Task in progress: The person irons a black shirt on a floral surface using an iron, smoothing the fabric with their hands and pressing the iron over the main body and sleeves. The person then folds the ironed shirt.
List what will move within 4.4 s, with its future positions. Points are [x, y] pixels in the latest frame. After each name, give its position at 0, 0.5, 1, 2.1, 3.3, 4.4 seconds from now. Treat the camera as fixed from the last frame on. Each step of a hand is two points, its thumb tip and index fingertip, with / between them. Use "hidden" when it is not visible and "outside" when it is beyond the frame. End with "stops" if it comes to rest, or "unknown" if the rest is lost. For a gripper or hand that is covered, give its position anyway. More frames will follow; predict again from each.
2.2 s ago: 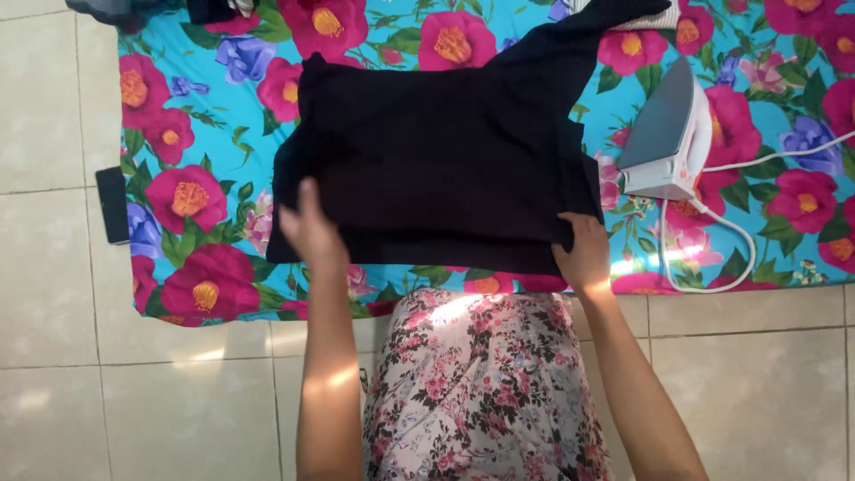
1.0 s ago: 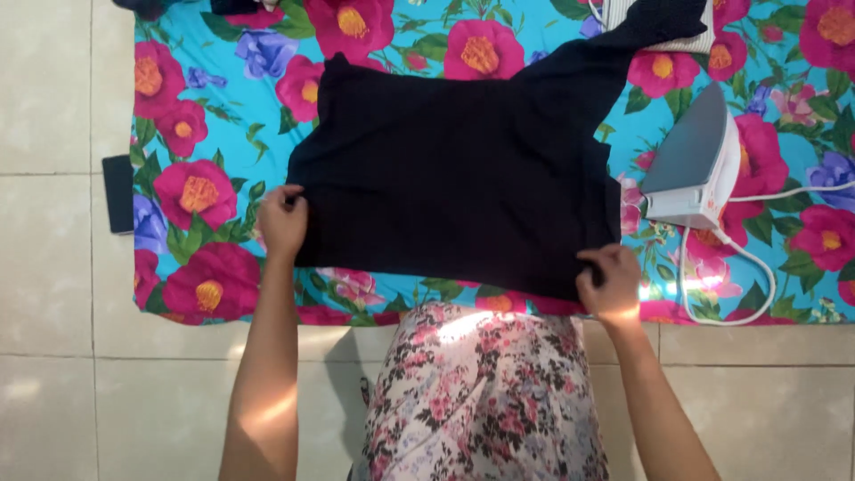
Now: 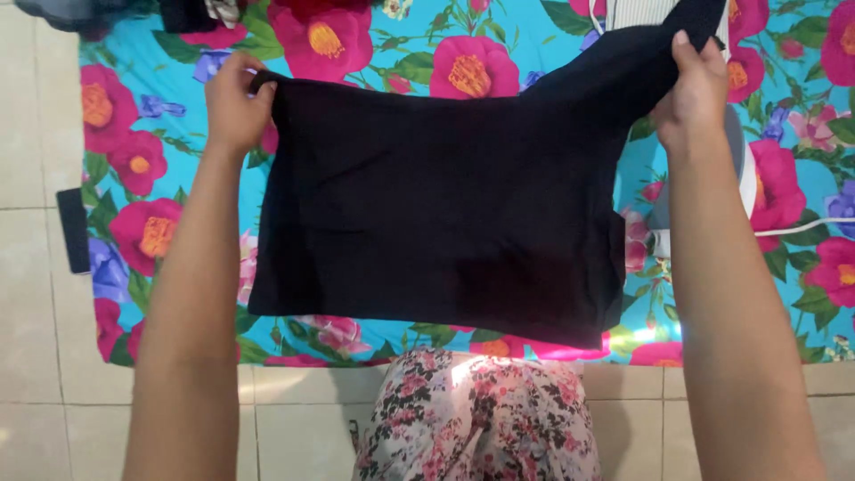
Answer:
black button shirt: [441, 211] [434, 218] [443, 260] [446, 267] [451, 259] [427, 264]
white and orange iron: [732, 187] [732, 187] [732, 187] [732, 187] [732, 187] [597, 221]
left hand: [271, 84]/[259, 72] [284, 99]/[271, 83] [257, 214]/[259, 212] [427, 248]/[427, 206] [285, 181]/[269, 171] [271, 196]/[272, 196]
right hand: [677, 37]/[672, 23] [674, 56]/[671, 38] [679, 251]/[678, 234] [634, 180]/[625, 182] [597, 216]/[607, 198] [610, 199]/[617, 182]

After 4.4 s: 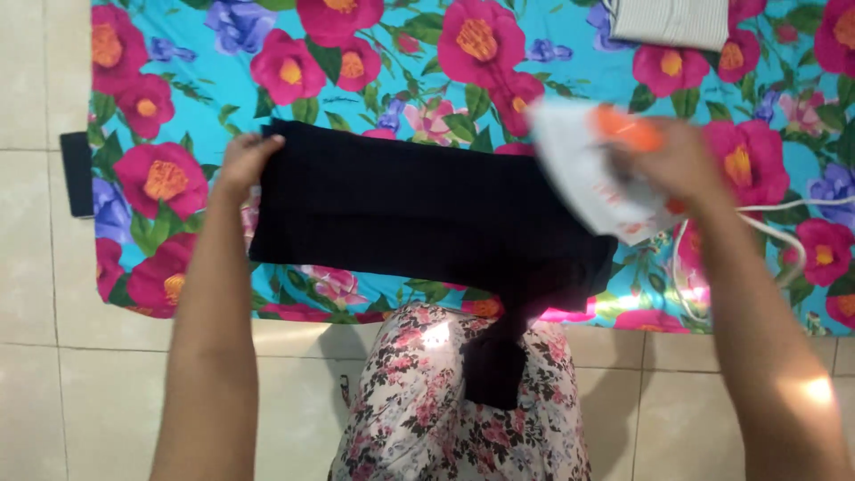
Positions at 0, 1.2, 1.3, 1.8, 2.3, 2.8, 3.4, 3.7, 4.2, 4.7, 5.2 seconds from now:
black button shirt: [433, 214] [438, 213] [438, 213] [438, 213] [438, 213] [438, 213] [438, 213] [440, 211] [447, 219] [455, 211] [450, 212]
white and orange iron: [604, 167] [361, 174] [344, 176] [331, 152] [530, 193] [566, 203] [641, 204] [717, 195] [689, 138] stops
left hand: [280, 137]/[280, 138] [285, 161]/[288, 178] [283, 160]/[287, 179] [284, 161]/[287, 184] [283, 162]/[270, 149] [402, 179]/[395, 139] [412, 177]/[401, 138] [512, 330]/[485, 309] [508, 346]/[501, 330] [430, 231]/[438, 192] [294, 193]/[304, 176]
right hand: [615, 154]/[621, 139] [351, 174]/[378, 152] [344, 183]/[363, 159] [318, 147]/[342, 128] [518, 193]/[550, 170] [551, 205]/[588, 195] [619, 189]/[662, 182] [752, 157]/[728, 184] [713, 134]/[700, 135] [566, 235]/[557, 214] [559, 195]/[561, 179]

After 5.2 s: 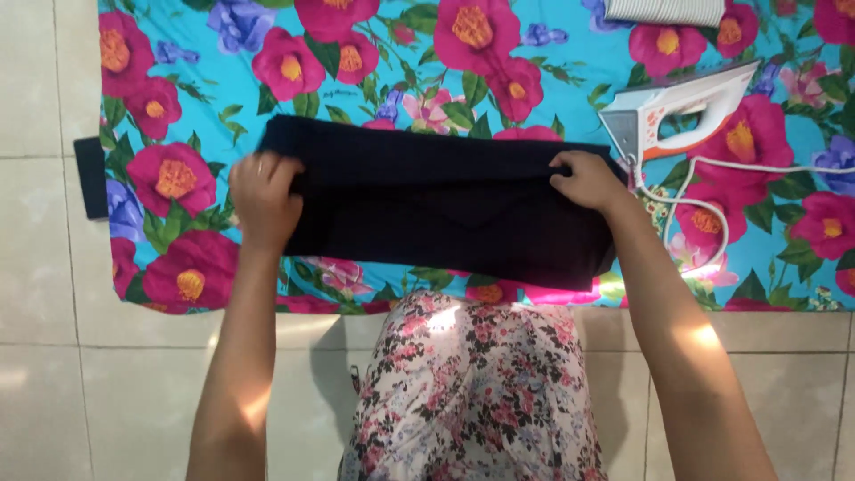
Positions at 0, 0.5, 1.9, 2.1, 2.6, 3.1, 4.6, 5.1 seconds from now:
left hand: [288, 189]/[296, 172] [291, 193]/[300, 169] [300, 216]/[303, 194] [272, 160]/[267, 147] [273, 126]/[260, 120] [320, 155]/[317, 137] [277, 166]/[277, 163] [286, 192]/[257, 207]
right hand: [553, 182]/[555, 165] [563, 160]/[565, 144] [528, 210]/[532, 228] [589, 185]/[604, 190] [615, 169]/[623, 173] [564, 187]/[578, 159] [565, 171]/[573, 168] [620, 175]/[626, 168]

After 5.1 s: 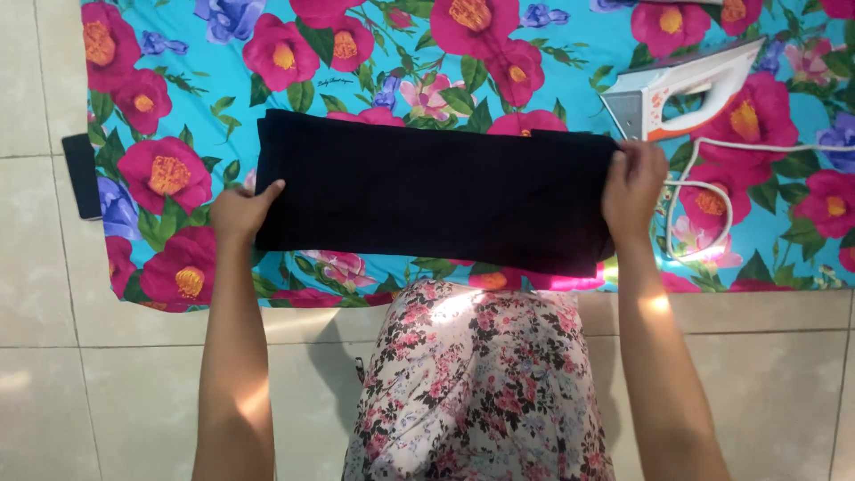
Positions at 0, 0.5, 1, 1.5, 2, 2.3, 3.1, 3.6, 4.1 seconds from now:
black button shirt: [436, 195] [427, 189] [460, 191] [481, 194] [479, 194] [478, 200] [557, 182] [504, 145] [497, 137]
left hand: [282, 187]/[253, 203] [262, 180]/[271, 170] [397, 191]/[380, 149] [362, 180]/[367, 174] [396, 183]/[387, 175] [401, 185]/[388, 178] [566, 254]/[587, 220] [510, 254]/[521, 239] [417, 208]/[421, 215]
right hand: [618, 155]/[623, 147] [629, 220]/[627, 215] [566, 179]/[521, 170] [522, 200]/[529, 174] [559, 147]/[582, 129] [524, 133]/[522, 117] [614, 136]/[587, 112] [578, 171]/[561, 139] [613, 213]/[559, 213]

